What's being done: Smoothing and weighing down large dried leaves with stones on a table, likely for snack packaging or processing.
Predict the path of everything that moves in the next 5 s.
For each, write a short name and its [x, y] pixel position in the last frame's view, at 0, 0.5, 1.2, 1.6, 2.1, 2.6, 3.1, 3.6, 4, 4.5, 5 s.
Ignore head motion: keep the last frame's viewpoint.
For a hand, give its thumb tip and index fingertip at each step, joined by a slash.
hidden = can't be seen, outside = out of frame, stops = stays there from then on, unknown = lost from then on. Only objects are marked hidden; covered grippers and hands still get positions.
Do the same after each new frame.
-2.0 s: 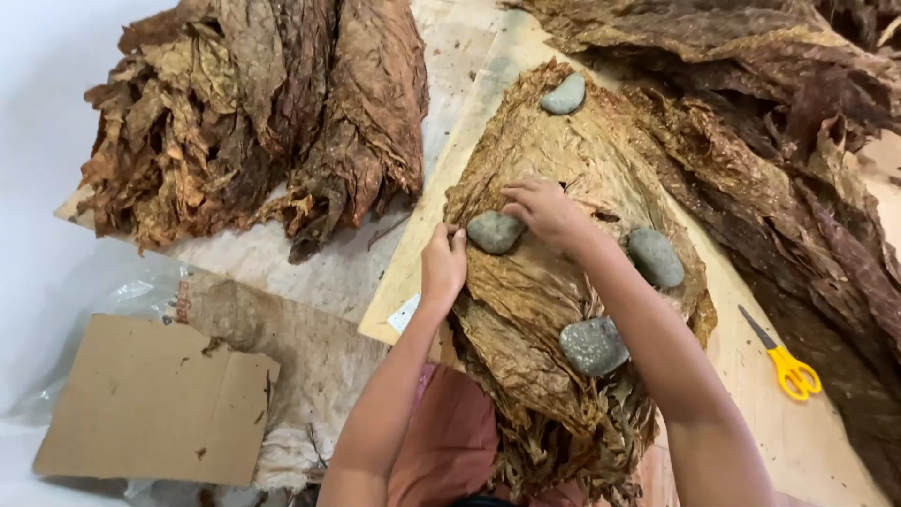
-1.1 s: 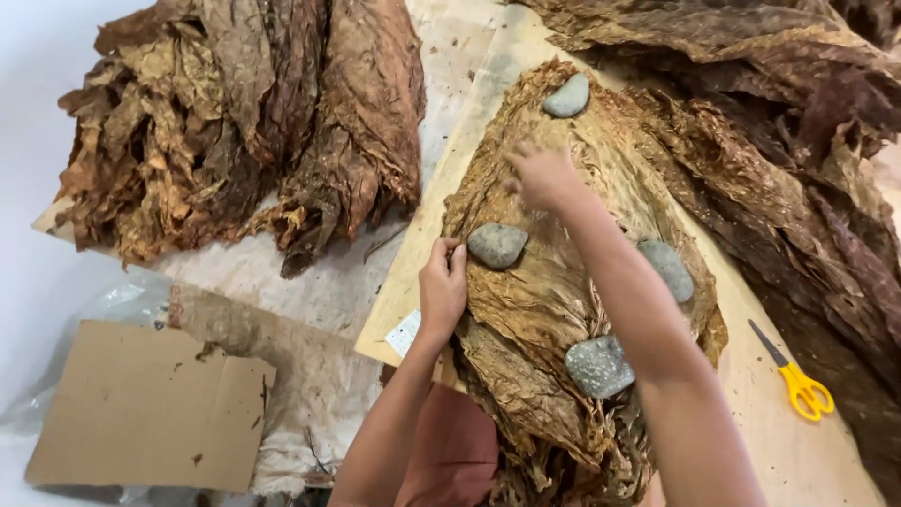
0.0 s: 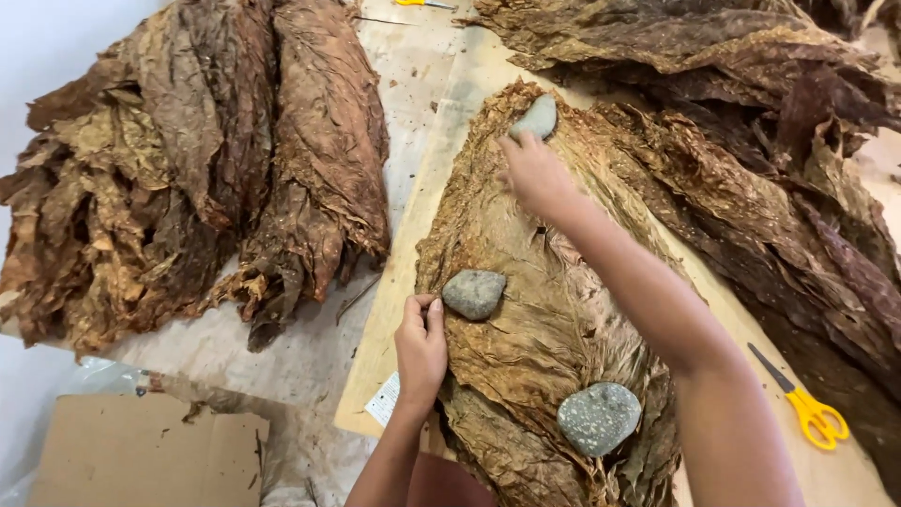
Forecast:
left hand: [437, 305]/[440, 305] [433, 302]/[432, 300] [458, 380]/[450, 353] [471, 374]/[464, 346] [535, 403]/[520, 353] [576, 473]/[552, 393] [573, 486]/[554, 416] [637, 347]/[604, 272] [630, 273]/[621, 243] [619, 213]/[566, 166] [636, 241]/[634, 216]
right hand: [498, 181]/[497, 144] [490, 241]/[498, 212] [519, 442]/[511, 415] outside/[499, 469] outside outside/[573, 497] outside outside/[557, 506] outside/[554, 506] outside/[556, 496] outside/[557, 503]

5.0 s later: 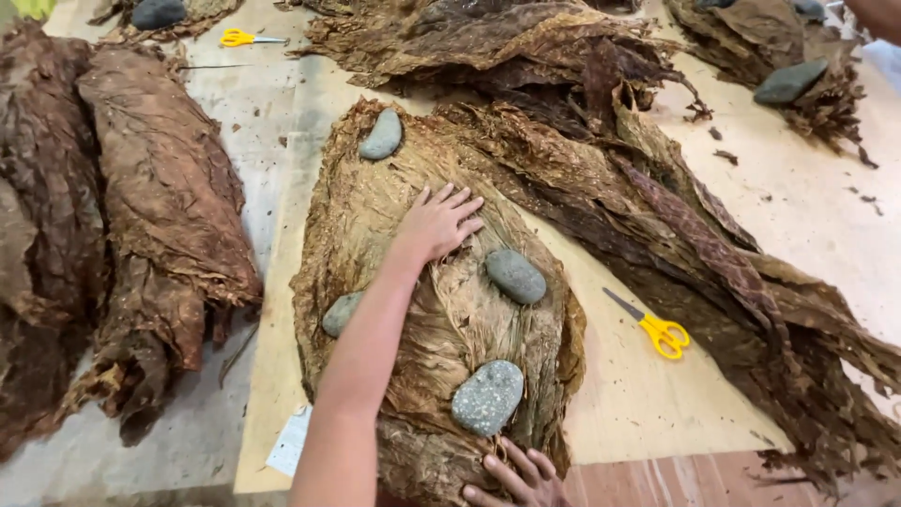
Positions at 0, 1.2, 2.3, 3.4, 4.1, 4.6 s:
left hand: [484, 222]/[483, 199] [471, 183]/[436, 161] [477, 305]/[442, 254] [473, 479]/[446, 411] outside/[451, 484] [426, 434]/[429, 428]
right hand: outside/[466, 483] outside/[464, 481] outside/[468, 491] outside/[531, 434] [481, 468]/[477, 459] [468, 467]/[470, 464]

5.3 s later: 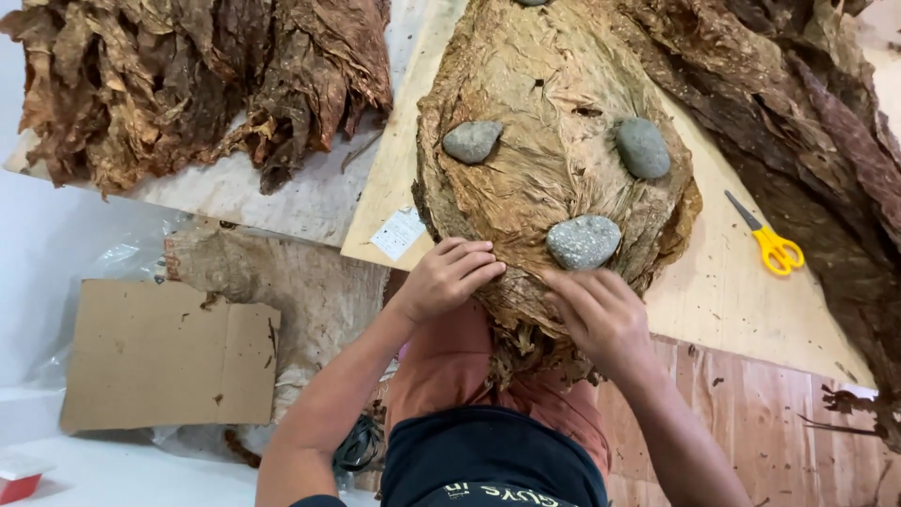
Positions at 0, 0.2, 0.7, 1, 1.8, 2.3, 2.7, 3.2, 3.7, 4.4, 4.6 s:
reddish-brown dried tobacco leaf: [859, 162] [859, 162] [859, 162] [859, 162] [859, 162] [859, 162] outside outside [763, 97] [677, 119] [675, 113]
left hand: [496, 270]/[502, 265] [488, 251]/[498, 246] [481, 197]/[444, 161] [466, 154]/[440, 124] [541, 218]/[503, 162] [528, 225]/[497, 174] [532, 228]/[502, 176] [533, 228]/[503, 176] [715, 190]/[721, 158] [648, 143]/[641, 137] [657, 152]/[642, 136]
right hand: [550, 295]/[545, 278] [485, 333]/[496, 249] [480, 336]/[466, 280] [480, 335]/[465, 278] [619, 243]/[642, 203] [762, 226]/[762, 210] [898, 195]/outside outside [777, 162]/[773, 158] [674, 169]/[696, 156] [662, 175]/[668, 167]

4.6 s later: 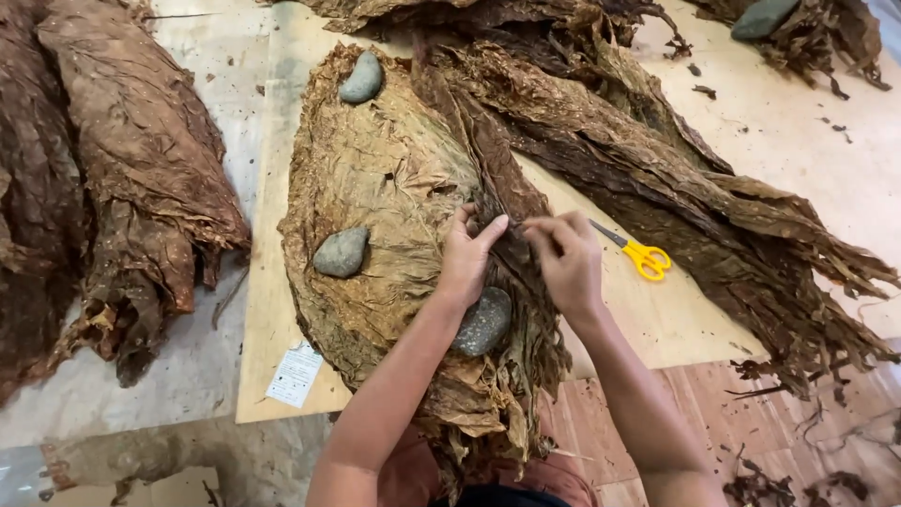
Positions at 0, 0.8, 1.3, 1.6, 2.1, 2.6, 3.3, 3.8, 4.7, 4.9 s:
reddish-brown dried tobacco leaf: [504, 197] [531, 205] [574, 214] [573, 217] [598, 299] [586, 275] [604, 292] [614, 342] [589, 299] [598, 308]
left hand: [511, 220]/[494, 206] [488, 219]/[476, 212] [516, 232]/[482, 212] [489, 197]/[501, 199] [528, 298]/[462, 227] [557, 235]/[528, 219] [519, 283]/[510, 260] [577, 364]/[564, 292] [494, 263]/[486, 253] [473, 263]/[467, 253]
right hand: [526, 234]/[527, 226] [610, 215]/[605, 211] [668, 217]/[662, 216] [644, 207]/[634, 204] [674, 312]/[683, 268] [588, 219]/[591, 220] [646, 262]/[644, 262] [583, 257]/[571, 236] [661, 243]/[651, 231] [683, 248]/[673, 244]

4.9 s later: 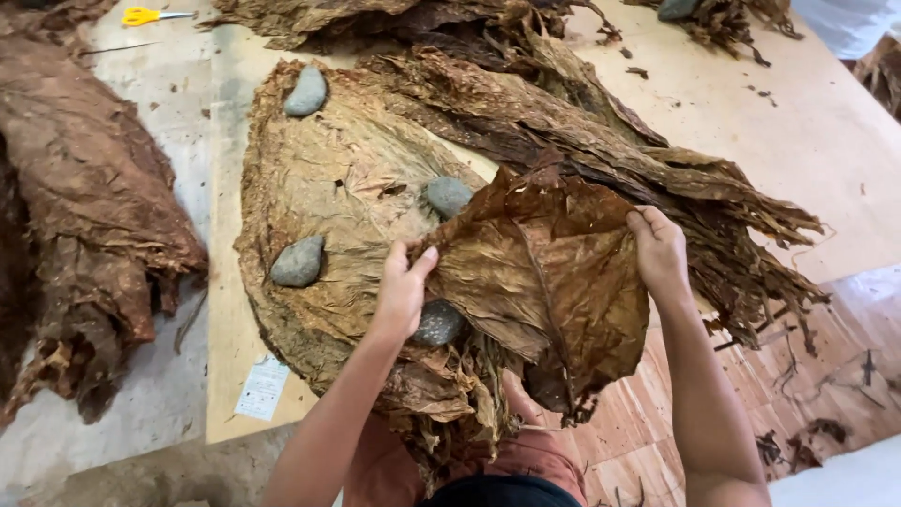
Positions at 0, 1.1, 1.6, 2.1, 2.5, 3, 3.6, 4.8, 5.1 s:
reddish-brown dried tobacco leaf: [542, 275] [525, 292] [536, 294] [537, 300] [534, 298] [517, 296] [517, 304] stops
left hand: [431, 252]/[425, 244] [485, 218]/[482, 218] [460, 224]/[459, 207] [485, 235]/[484, 215] [456, 223]/[461, 221] [460, 217]/[448, 213] [461, 223]/[449, 219] [501, 262]/[460, 215] [506, 260]/[470, 217]
right hand: [628, 215]/[619, 213] [521, 228]/[524, 222] [578, 201]/[578, 199] [492, 218]/[502, 222] [530, 191]/[529, 193] [497, 205]/[500, 204] [500, 200]/[491, 191] [517, 235]/[518, 229] [504, 241]/[504, 240]

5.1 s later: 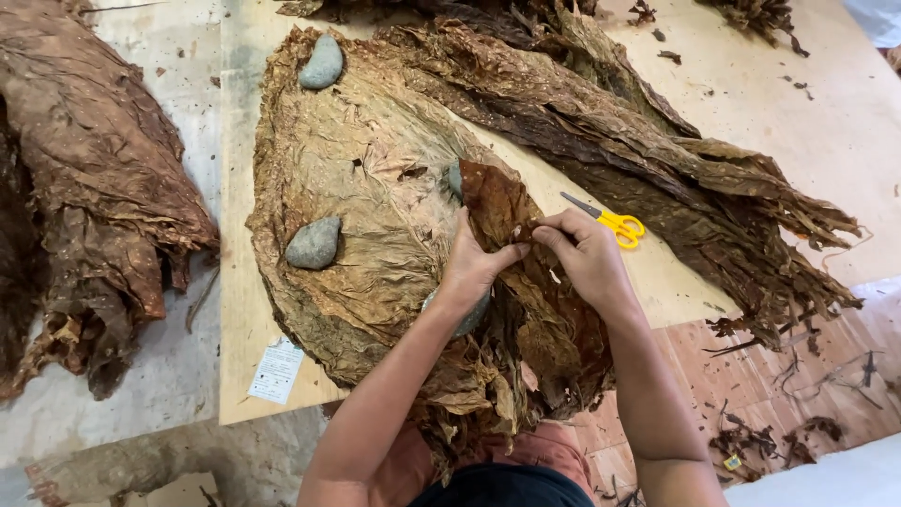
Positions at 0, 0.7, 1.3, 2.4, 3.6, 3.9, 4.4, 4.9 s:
reddish-brown dried tobacco leaf: [542, 296] [541, 295] [537, 298] [547, 301] [623, 254] [656, 253] [497, 134] [455, 123]
left hand: [535, 251]/[497, 204] [513, 238]/[488, 207] [521, 246]/[491, 207] [530, 255]/[488, 199] [533, 218]/[530, 211] [596, 266]/[571, 214] [378, 97]/[356, 75] [306, 81]/[304, 95]
right hand: [533, 230]/[533, 230] [519, 244]/[527, 231] [519, 236]/[525, 219] [530, 229]/[539, 224] [682, 271]/[689, 254] [695, 210]/[702, 179] [634, 31]/[648, 49] [558, 20]/[582, 38]

